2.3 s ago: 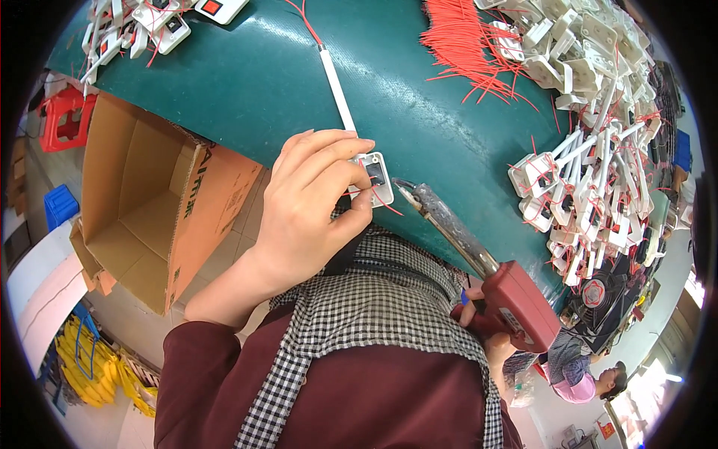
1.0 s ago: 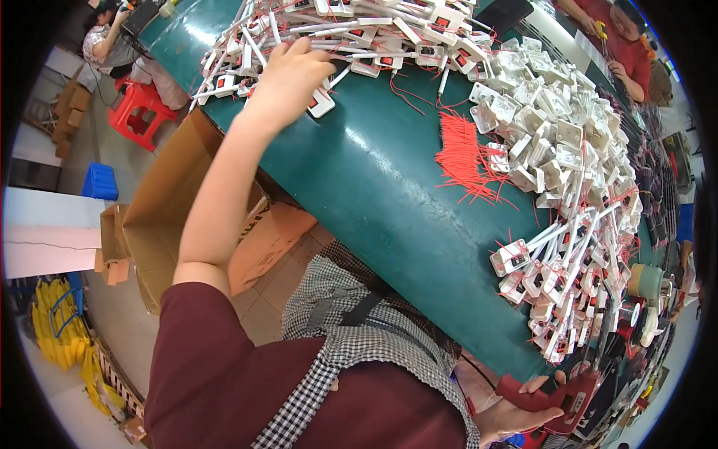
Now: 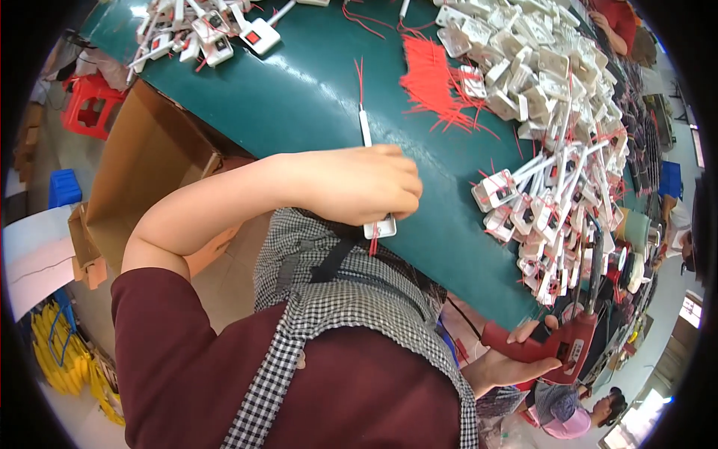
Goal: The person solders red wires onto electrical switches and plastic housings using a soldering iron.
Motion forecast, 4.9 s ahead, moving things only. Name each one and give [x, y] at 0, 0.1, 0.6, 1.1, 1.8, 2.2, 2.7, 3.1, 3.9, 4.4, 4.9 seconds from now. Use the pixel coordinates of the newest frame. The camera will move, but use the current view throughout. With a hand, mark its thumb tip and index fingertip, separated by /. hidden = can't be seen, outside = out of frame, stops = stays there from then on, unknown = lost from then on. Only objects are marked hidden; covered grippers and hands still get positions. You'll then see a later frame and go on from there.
red soldering gun: [567, 340] [568, 341] [553, 341] [484, 326] [478, 320] [478, 314] [484, 313] [501, 317] [525, 337] [522, 333] [481, 319]
short red wire: hidden hidden hidden hidden hidden hidden hidden hidden [460, 116] [438, 104] [365, 223]
left hand: [387, 212]/[394, 210] [380, 209]/[393, 212] [362, 232]/[367, 227] [362, 223]/[359, 217] [358, 223]/[359, 221] [358, 223]/[358, 221] [360, 224]/[360, 219] [367, 202]/[371, 196] [452, 113]/[446, 106] [438, 114]/[437, 108] [364, 226]/[366, 220]
right hand: [566, 366]/[552, 316] [567, 366]/[553, 316] [538, 375]/[545, 320] [475, 367]/[460, 315] [465, 363]/[471, 299] [472, 357]/[471, 296] [479, 351]/[465, 301] [496, 362]/[479, 300] [516, 373]/[506, 315] [513, 370]/[503, 312] [479, 361]/[470, 301]

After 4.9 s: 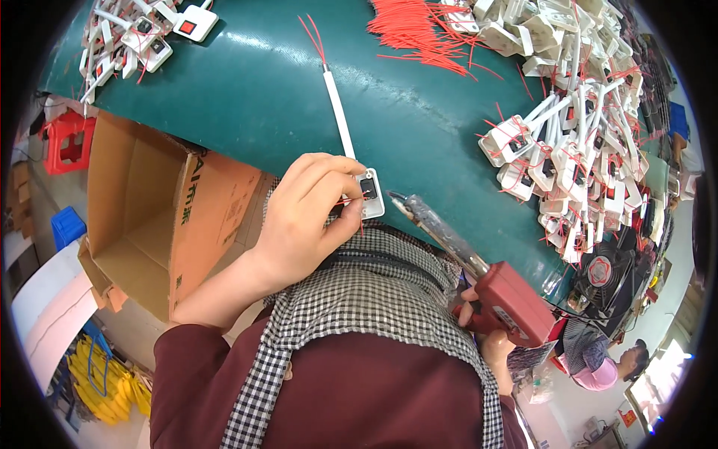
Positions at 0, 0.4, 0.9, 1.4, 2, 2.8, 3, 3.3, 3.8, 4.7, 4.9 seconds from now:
red soldering gun: [503, 292] [493, 291] [493, 291] [499, 292] [543, 297] [570, 356] [587, 353] [600, 345] [615, 314] [605, 319] [603, 332]
white switch housing with stem: hidden hidden hidden hidden hidden hidden hidden hidden [115, 54] [365, 185] [366, 192]
left hand: [354, 203]/[352, 197] [353, 204]/[353, 200] [352, 205]/[352, 201] [353, 206]/[351, 204] [357, 213]/[377, 161] [512, 133]/[549, 87] [435, 84]/[462, 33] [272, 69]/[264, 35] [137, 18]/[125, 26] [343, 163]/[340, 151] [336, 214]/[351, 206]
right hand: [502, 346]/[489, 268] [490, 342]/[485, 264] [485, 344]/[484, 266] [492, 345]/[486, 266] [540, 351]/[511, 277] [564, 359]/[567, 357] [583, 358]/[586, 349] [601, 359]/[611, 338] [595, 300]/[620, 304] [604, 337]/[605, 296] [598, 357]/[605, 308]

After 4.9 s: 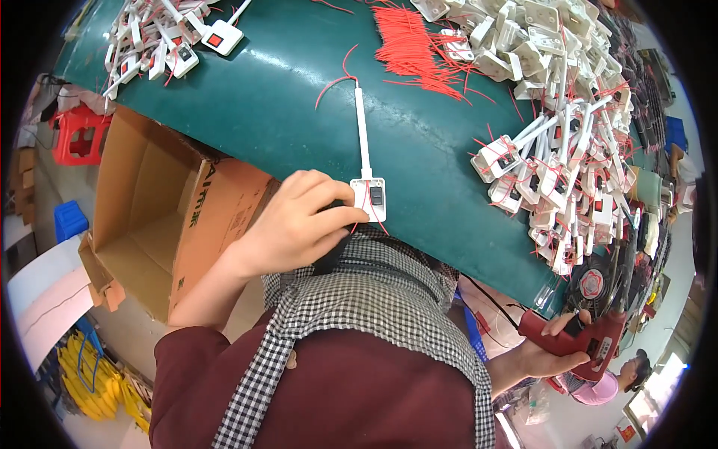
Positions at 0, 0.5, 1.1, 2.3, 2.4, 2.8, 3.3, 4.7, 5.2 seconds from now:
red soldering gun: [595, 337] [541, 315] [490, 302] [491, 295] [492, 295] [500, 293] [524, 296] [481, 301] [483, 307]
short red wire: hidden hidden hidden hidden hidden hidden [401, 95] [364, 206] [363, 205]
left hand: [340, 221]/[354, 213] [360, 181]/[375, 176] [354, 200]/[354, 193] unknown
right hand: [590, 360]/[596, 314] [506, 357]/[524, 289] [483, 341]/[469, 286] [486, 337]/[472, 275] [486, 336]/[473, 274] [494, 337]/[483, 272] [516, 338]/[501, 279] [466, 344]/[475, 279] [465, 346]/[473, 286]

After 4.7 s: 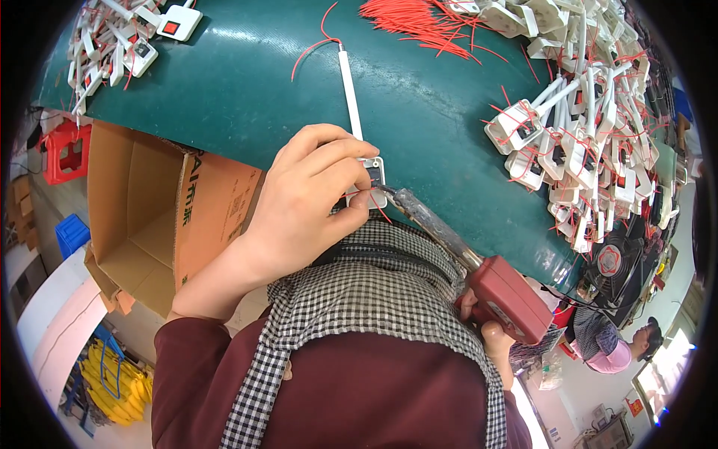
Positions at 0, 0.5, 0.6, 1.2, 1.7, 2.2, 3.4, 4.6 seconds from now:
red soldering gun: [498, 290] [500, 295] [501, 295] [570, 308] [598, 321] [592, 307] [591, 311] [532, 295]
white switch housing with stem: [370, 184] [369, 183] [370, 183] [382, 172] hidden hidden hidden hidden
white switch housing with stem and red button: [178, 22] [178, 22] [178, 22] [178, 22] [178, 22] [216, 30] [341, 160] [376, 146]
left hand: [349, 189]/[355, 187] [348, 190]/[354, 187] [348, 190]/[354, 187] [360, 196]/[396, 143] [390, 3]/outside [223, 40]/[221, 24] [323, 137]/[341, 117] [358, 140]/[361, 135]
right hand: [483, 339]/[491, 262] [482, 341]/[489, 270] [487, 340]/[488, 270] [556, 345]/[547, 275] [584, 347]/[598, 301] [584, 330]/[577, 277] [574, 343]/[581, 283] [520, 343]/[492, 273]

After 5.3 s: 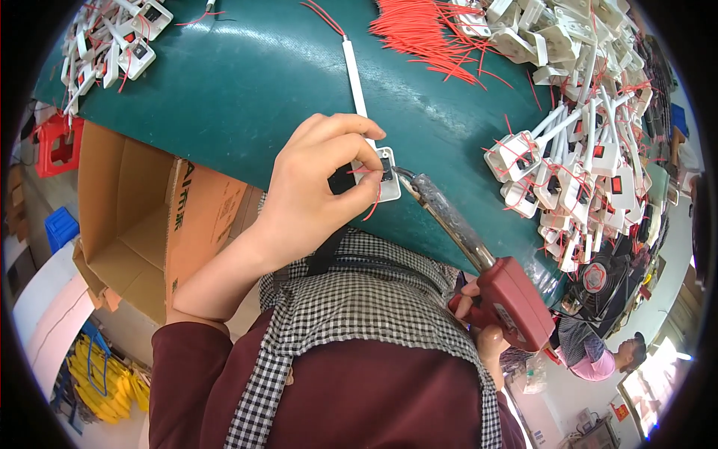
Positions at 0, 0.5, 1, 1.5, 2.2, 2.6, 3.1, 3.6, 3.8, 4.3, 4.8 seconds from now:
red soldering gun: [506, 292] [504, 296] [500, 292] [498, 290] [499, 291] [504, 290] [497, 290] [520, 299] [554, 319] [544, 378] [554, 373]
right hand: [495, 340]/[477, 269] [491, 344]/[477, 270] [485, 339]/[479, 267] [486, 337]/[481, 264] [489, 339]/[481, 264] [494, 337]/[482, 265] [486, 338]/[478, 264] [510, 346]/[494, 272] [541, 362]/[538, 289] [539, 396]/[549, 376] [550, 392]/[562, 371]

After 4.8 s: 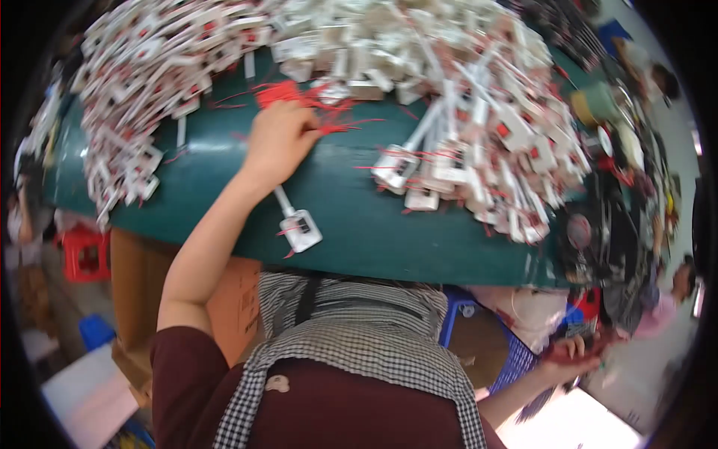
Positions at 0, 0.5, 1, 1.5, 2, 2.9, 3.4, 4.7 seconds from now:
red soldering gun: [592, 342] [599, 299] [578, 294] [445, 285] [434, 289] [434, 288] [438, 287] [521, 273]
short red wire: hidden [317, 120] [296, 130] [293, 243] [298, 243] [298, 244] [298, 244] hidden
left hand: [314, 133]/[308, 127] [311, 118]/[300, 115] [294, 139]/[295, 136] [298, 246]/[291, 242] [298, 245]/[294, 242] [298, 246]/[293, 242] [298, 247]/[294, 243] [300, 259]/[297, 218]
right hand: [596, 362]/[602, 335] [602, 323]/[592, 282] [578, 327]/[565, 276] [438, 329]/[431, 273] [425, 332]/[424, 274] [425, 326]/[423, 276] [429, 328]/[426, 275] [513, 318]/[497, 255]

